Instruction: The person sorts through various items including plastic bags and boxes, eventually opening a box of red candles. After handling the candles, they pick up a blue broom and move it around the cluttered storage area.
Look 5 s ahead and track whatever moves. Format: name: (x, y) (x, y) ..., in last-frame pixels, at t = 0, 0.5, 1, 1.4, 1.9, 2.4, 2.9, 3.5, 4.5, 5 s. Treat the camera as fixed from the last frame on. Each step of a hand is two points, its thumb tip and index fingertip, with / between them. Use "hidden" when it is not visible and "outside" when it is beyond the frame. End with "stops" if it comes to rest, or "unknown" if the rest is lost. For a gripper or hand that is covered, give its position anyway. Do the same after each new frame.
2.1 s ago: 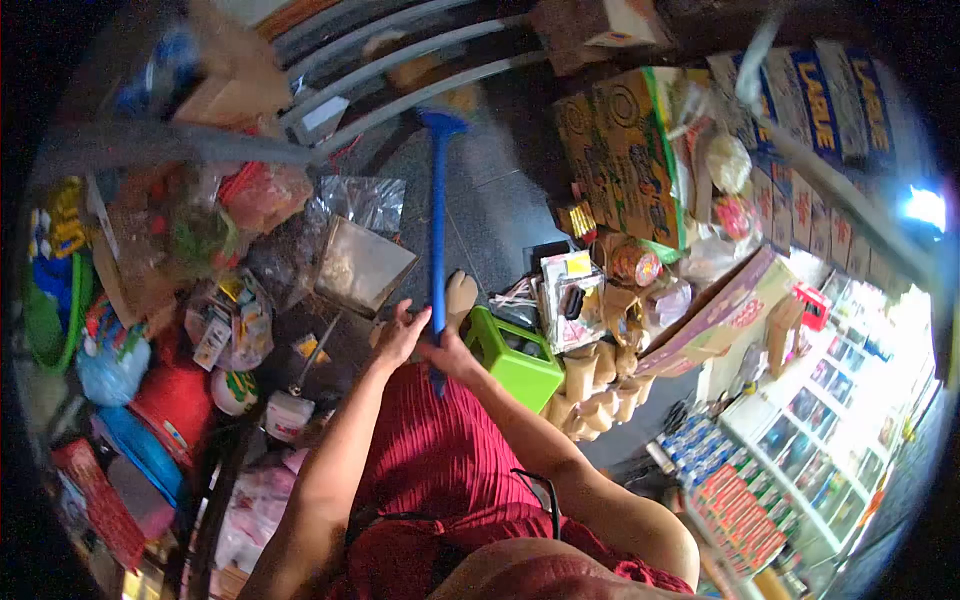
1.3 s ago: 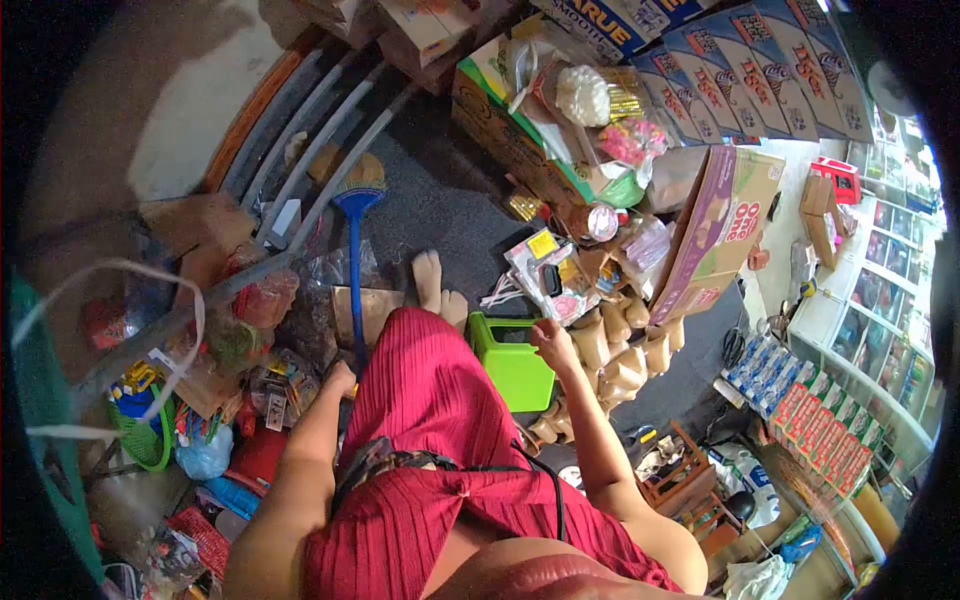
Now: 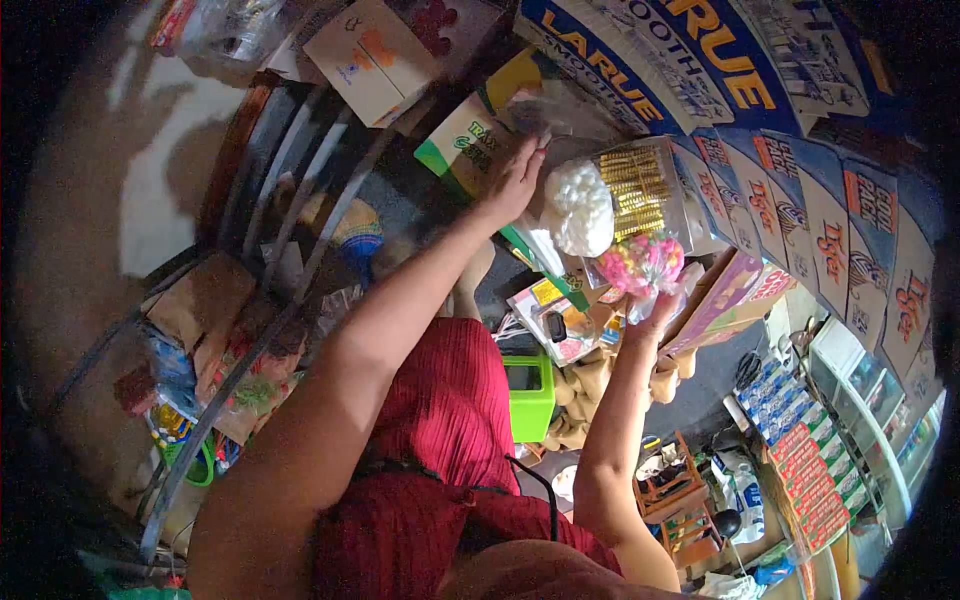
tray of gold, white and pink packets: (618, 207) (619, 205) (612, 220) (600, 232) (612, 243) stops
plastic-wrapped box of silver and gold sticks: (233, 27) (233, 27) (233, 27) (233, 27) (233, 27) (233, 27) (233, 27) (254, 7) (255, 12) (270, 114)
left hand: (542, 154)/(541, 137) (534, 115)/(518, 88) (539, 185)/(541, 165) (523, 235)/(510, 218) (536, 266)/(520, 254) (446, 235)/(431, 222) (278, 133)/(286, 138) (162, 32)/(167, 39) (173, 17)/(197, 12) (199, 123)/(220, 121)
right hand: (685, 273)/(669, 249) (683, 267)/(667, 250) (688, 257)/(684, 245) (688, 227)/(685, 214) (723, 229)/(711, 214) (599, 336)/(593, 338) (394, 231)/(400, 226) (293, 62)/(321, 48) (249, 48)/(282, 33) (284, 154)/(311, 117)

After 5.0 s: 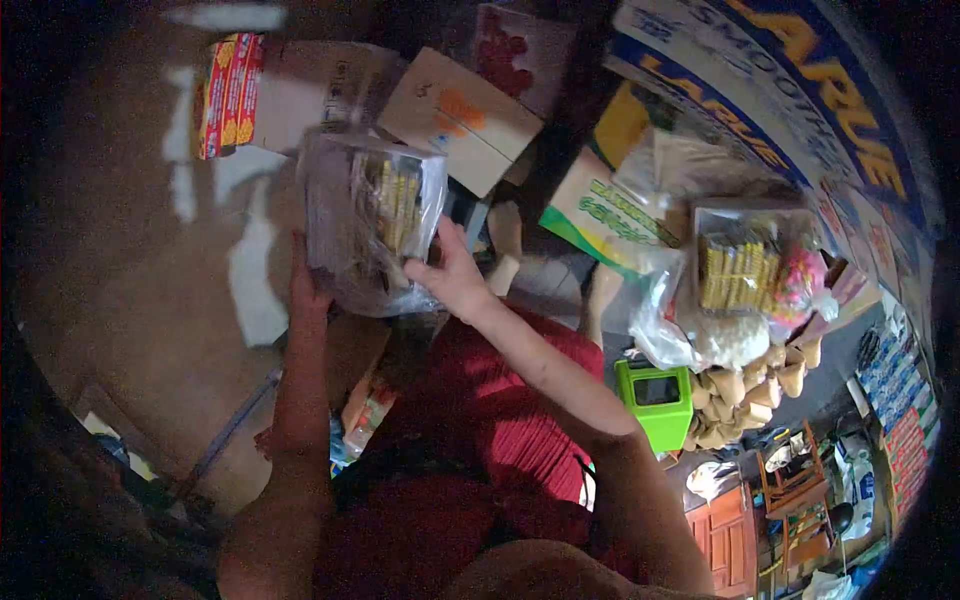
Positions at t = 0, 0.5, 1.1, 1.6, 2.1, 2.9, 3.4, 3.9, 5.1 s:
plastic-wrapped box of silver and gold sticks: (375, 222) (556, 317) hidden hidden hidden (660, 429) (534, 298) (569, 320) (642, 200)
left hand: (297, 233)/(318, 221) (429, 304)/(440, 271) unknown
right hand: (407, 265)/(421, 214) (600, 394)/(624, 325) unknown

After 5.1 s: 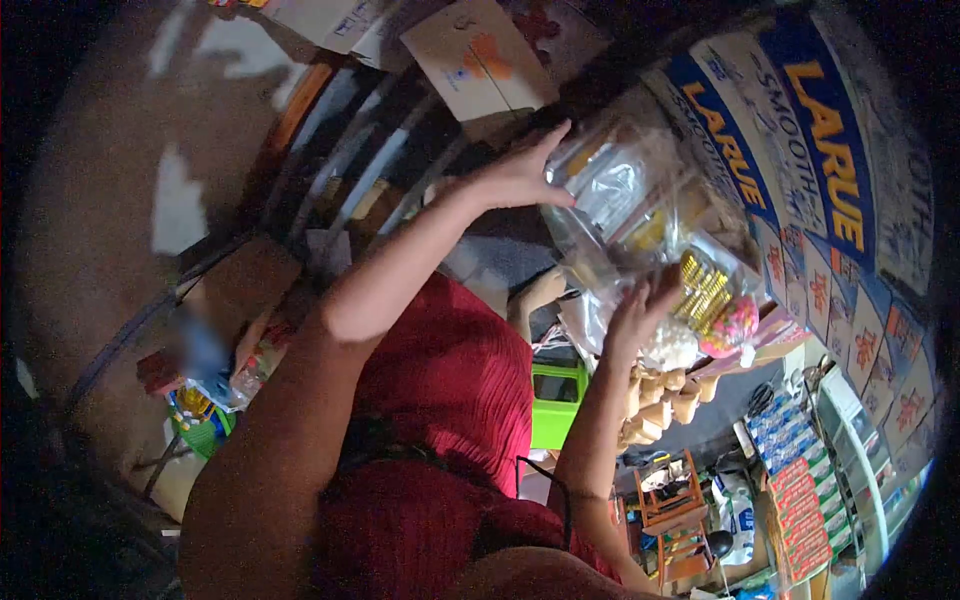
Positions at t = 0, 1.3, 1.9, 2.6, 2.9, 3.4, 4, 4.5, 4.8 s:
cardboard box with orange logo: (478, 63) (430, 105) (509, 253) (531, 233) (533, 262) stops
cardboard box with orange logo: hidden hidden (491, 115) (491, 115) (497, 109) (449, 204) (508, 221) (496, 213) (496, 213)
left hand: (567, 198)/(560, 129) (358, 86)/(371, 89) (512, 212)/(508, 200) (449, 121)/(429, 111) (462, 54)/(448, 53) (419, 215)/(435, 221) (464, 231)/(474, 241) (266, 46)/(261, 51) outside
right hand: (646, 284)/(683, 264) (469, 138)/(504, 131) (532, 268)/(528, 261) (494, 192)/(508, 191) (492, 126)/(501, 123) (462, 184)/(472, 155) (494, 224)/(512, 207) (411, 63)/(445, 52) outside

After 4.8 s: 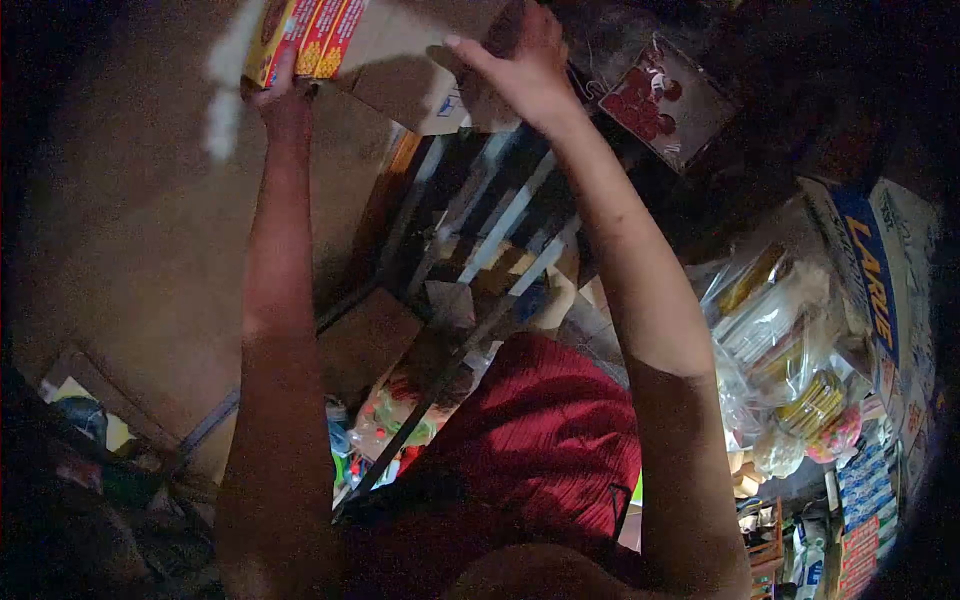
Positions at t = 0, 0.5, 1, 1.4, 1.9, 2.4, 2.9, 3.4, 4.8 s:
yellow and red cartons: (307, 37) (311, 44) (357, 3) (447, 149) (683, 387) (603, 425) (669, 372) (662, 352) (664, 354)
pale cardboard box: (408, 63) (408, 63) (408, 63) (408, 63) (408, 63) (408, 63) hidden hidden (418, 106)
left hand: (281, 56)/(279, 45) (266, 51)/(287, 41) (318, 53)/(349, 45) (409, 226)/(431, 198) (604, 441)/(610, 380) (598, 462)/(601, 427) (645, 395)/(637, 350) (647, 377)/(630, 330) (359, 133)/(379, 127)
right hand: (452, 32)/outside (442, 17)/outside (362, 68)/(410, 36) (465, 248)/(510, 177) (641, 473)/(694, 423) (599, 469)/(629, 413) (644, 402)/(644, 389) (659, 376)/(658, 365) (521, 127)/(528, 122)

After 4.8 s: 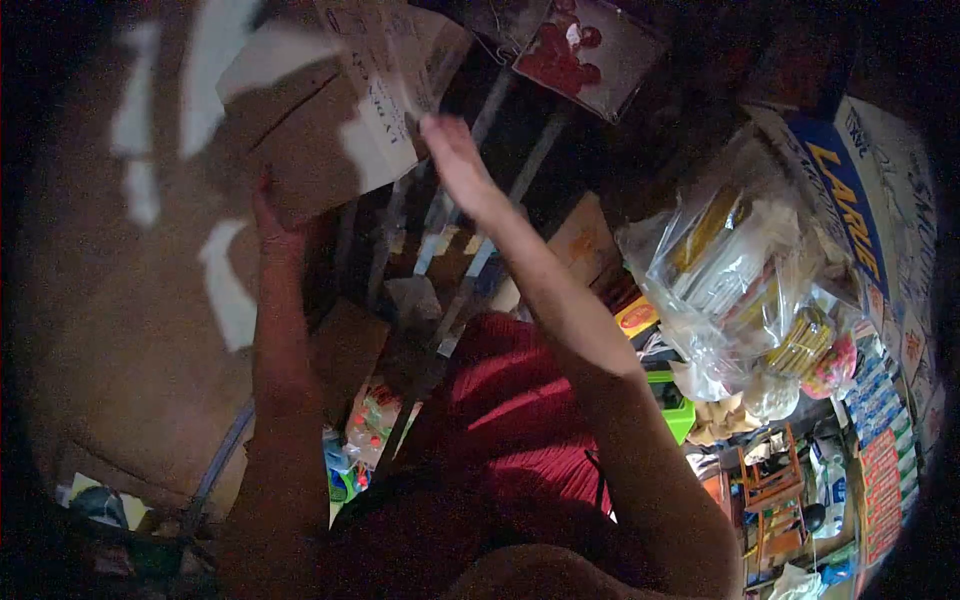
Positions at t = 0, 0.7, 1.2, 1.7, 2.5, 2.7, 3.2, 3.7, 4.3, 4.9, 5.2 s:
pale cardboard box: (315, 120) (401, 205) (557, 288) (561, 292) (584, 257) stops
stacked white cartons with blue print: (420, 52) (420, 52) (420, 52) (420, 52) (394, 63) (388, 66) (371, 111) (385, 130) (405, 165) (450, 289) (543, 350)
left hand: (263, 164)/(286, 150) (307, 190)/(321, 184) (517, 275)/(521, 260) (520, 235)/(540, 236) (353, 70)/(362, 75) (343, 69)/(361, 77) (322, 133)/(335, 131) (322, 120)/(330, 122) (337, 144)/(342, 141) (352, 292)/(351, 267) (452, 348)/(438, 315)
right hand: (419, 115)/(433, 106) (493, 178)/(476, 180) (618, 297)/(593, 283) (644, 314)/(630, 301) (468, 27)/(456, 38) (461, 19)/(451, 27) (445, 123)/(434, 130) (435, 80)/(429, 77) (438, 147)/(463, 147) (495, 340)/(510, 300) (605, 358)/(568, 353)

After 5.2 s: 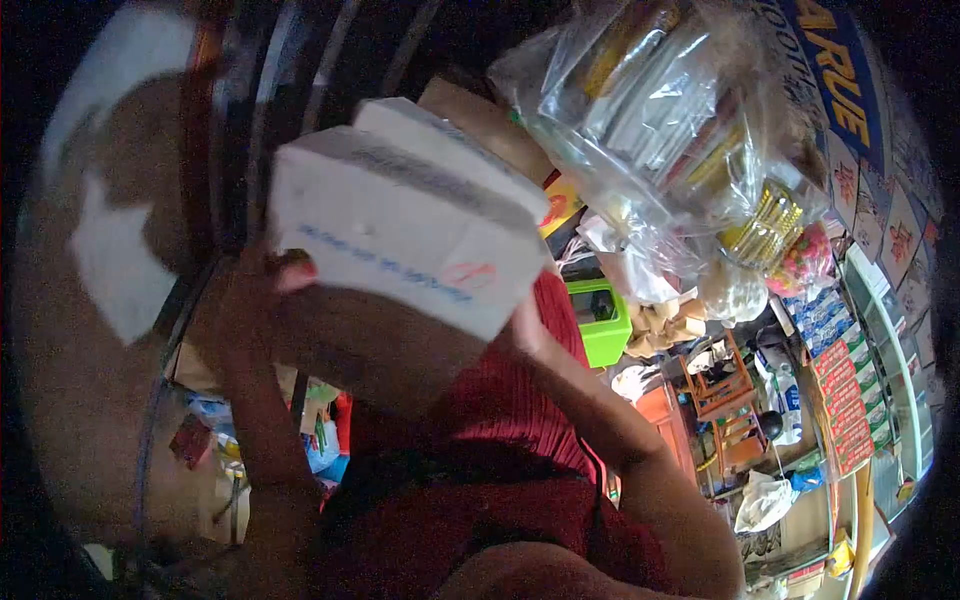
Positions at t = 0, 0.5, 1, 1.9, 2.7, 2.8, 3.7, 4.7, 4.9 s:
stacked white cartons with blue print: (405, 247) (484, 240) (489, 232) (481, 240) (496, 145) stops
white box of red candles: outside outside outside outside (508, 327) (535, 310) (529, 297) (506, 280) (497, 279)
small clear plastic bag: outside outside outside outside outside outside outside (285, 75) (290, 81)
left hand: (297, 270)/(285, 234) (428, 273)/(418, 218) outside (260, 62)/(265, 44) (381, 362)/(358, 251) (412, 345)/(399, 261) (432, 10)/outside (268, 197)/(259, 182) (278, 184)/(270, 169)
right hand: (505, 254)/(454, 255) (606, 273)/(584, 251) (514, 229)/(554, 178) (519, 237)/(559, 178) (678, 282)/(672, 216) (646, 299)/(677, 226) (636, 260)/(658, 228) (623, 252)/(648, 221) (623, 252)/(646, 219)

